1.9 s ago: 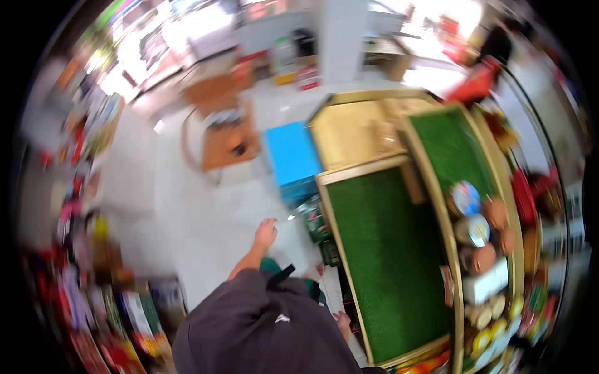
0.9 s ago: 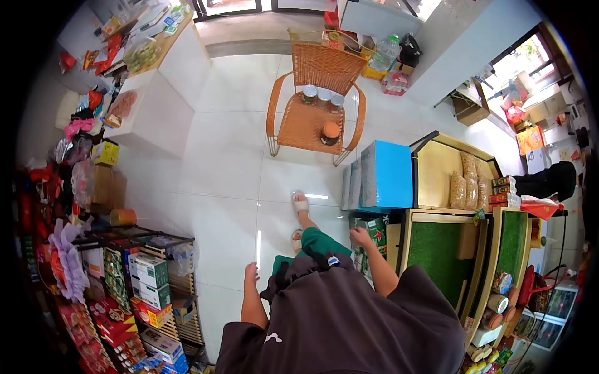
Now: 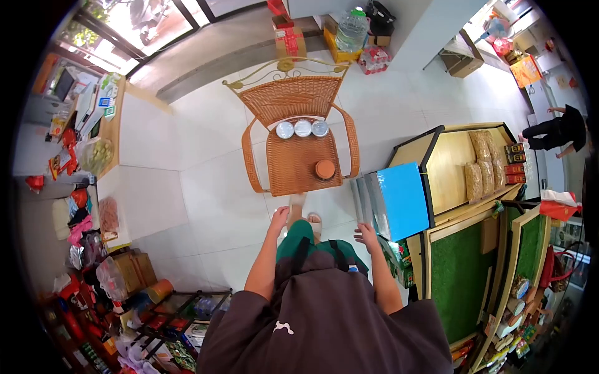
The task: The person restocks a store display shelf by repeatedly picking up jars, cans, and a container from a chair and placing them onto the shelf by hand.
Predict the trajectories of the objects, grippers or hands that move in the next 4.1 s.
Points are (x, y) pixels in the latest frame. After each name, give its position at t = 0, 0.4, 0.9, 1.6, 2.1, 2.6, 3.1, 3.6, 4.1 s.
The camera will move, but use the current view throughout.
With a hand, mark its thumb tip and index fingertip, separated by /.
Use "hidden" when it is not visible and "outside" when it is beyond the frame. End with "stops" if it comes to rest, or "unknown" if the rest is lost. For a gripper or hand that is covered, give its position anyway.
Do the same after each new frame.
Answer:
clear jar with green label and silver lid: (285, 131) (285, 131) (284, 132) (289, 136) (345, 149) (385, 278) (393, 320) (424, 309) (454, 317)
left hand: (288, 209)/(289, 206) (287, 178)/(285, 181) (280, 121)/(280, 122) (287, 147)/(285, 131) (332, 168)/(340, 145) (377, 283)/(392, 271) (393, 320)/(402, 313) (430, 309)/(428, 300) (460, 316)/(461, 310)
right hand: (358, 224)/(357, 223) (351, 202)/(350, 204) (285, 131)/(288, 132) (293, 153)/(300, 139) (340, 175)/(356, 157) (364, 288)/(389, 287) (379, 323)/(403, 329) (426, 320)/(424, 311) (455, 327)/(454, 317)

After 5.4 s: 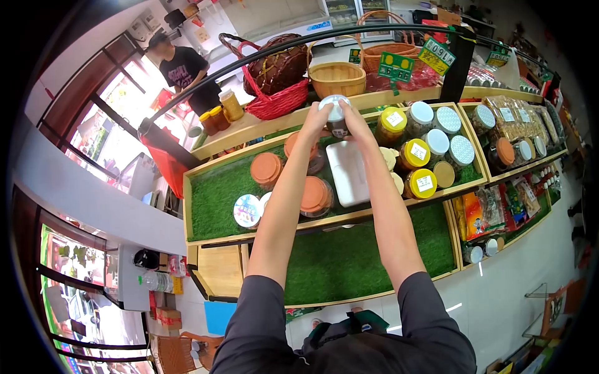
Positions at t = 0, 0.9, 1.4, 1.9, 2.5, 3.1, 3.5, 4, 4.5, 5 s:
left hand: (334, 103)/(330, 104) (339, 117)/(326, 115) (296, 160)/(281, 137) (274, 366)/(273, 366) outside outside outside outside (195, 355)/(199, 354) (194, 360)/(196, 359)
right hand: (342, 102)/(342, 106) (343, 113)/(349, 113) (308, 147)/(315, 132) (288, 333)/(289, 325) (277, 338)/(278, 332) (252, 339)/(256, 336) (223, 340)/(227, 338) (216, 343)/(221, 342) (193, 351)/(195, 352) (198, 360)/(204, 358)

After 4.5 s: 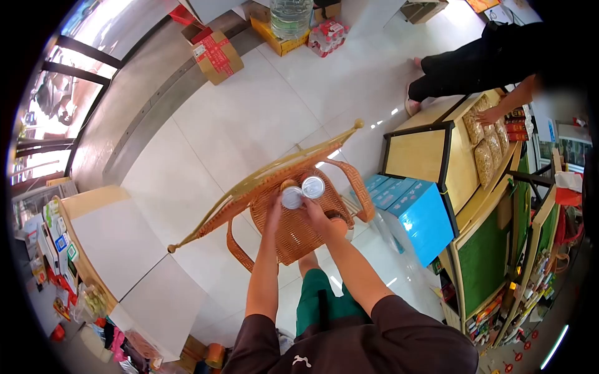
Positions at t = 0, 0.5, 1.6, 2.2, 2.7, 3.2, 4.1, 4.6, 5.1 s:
clear jar with yellow label and silver lid: (291, 195) (296, 216) (445, 332) (472, 340) (514, 311) (557, 273) (551, 249) stops
left hand: (278, 194)/(276, 190) (293, 218)/(289, 212) (446, 340)/(454, 330) (471, 347)/(477, 340) (514, 316)/(519, 309) (559, 275)/(562, 269) (555, 249)/(555, 241) (556, 250)/(555, 241) (556, 254)/(556, 244)
right hand: (302, 195)/(298, 196) (297, 219)/(308, 221) (439, 337)/(436, 337) (467, 348)/(469, 343) (511, 318)/(514, 313) (555, 276)/(557, 273) (548, 332)/(551, 330) unknown

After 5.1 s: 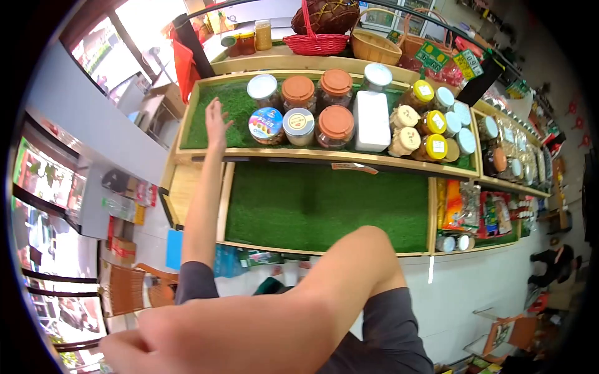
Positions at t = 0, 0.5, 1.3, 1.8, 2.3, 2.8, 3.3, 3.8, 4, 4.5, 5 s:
clear jar with red label and silver lid: (151, 280) (151, 280) (151, 280) (151, 280) (151, 280) (151, 280) (154, 281) (147, 291) (148, 291) (187, 301) (221, 302)
left hand: (216, 102)/(216, 99) (147, 182)/(152, 172) (135, 320)/(135, 312) (163, 333)/(163, 328) (180, 327)/(185, 330) (148, 301)/(154, 303) (145, 279)/(150, 279) (143, 290)/(145, 289) (143, 291)/(146, 288) (181, 299)/(184, 292) (214, 308)/(218, 293)

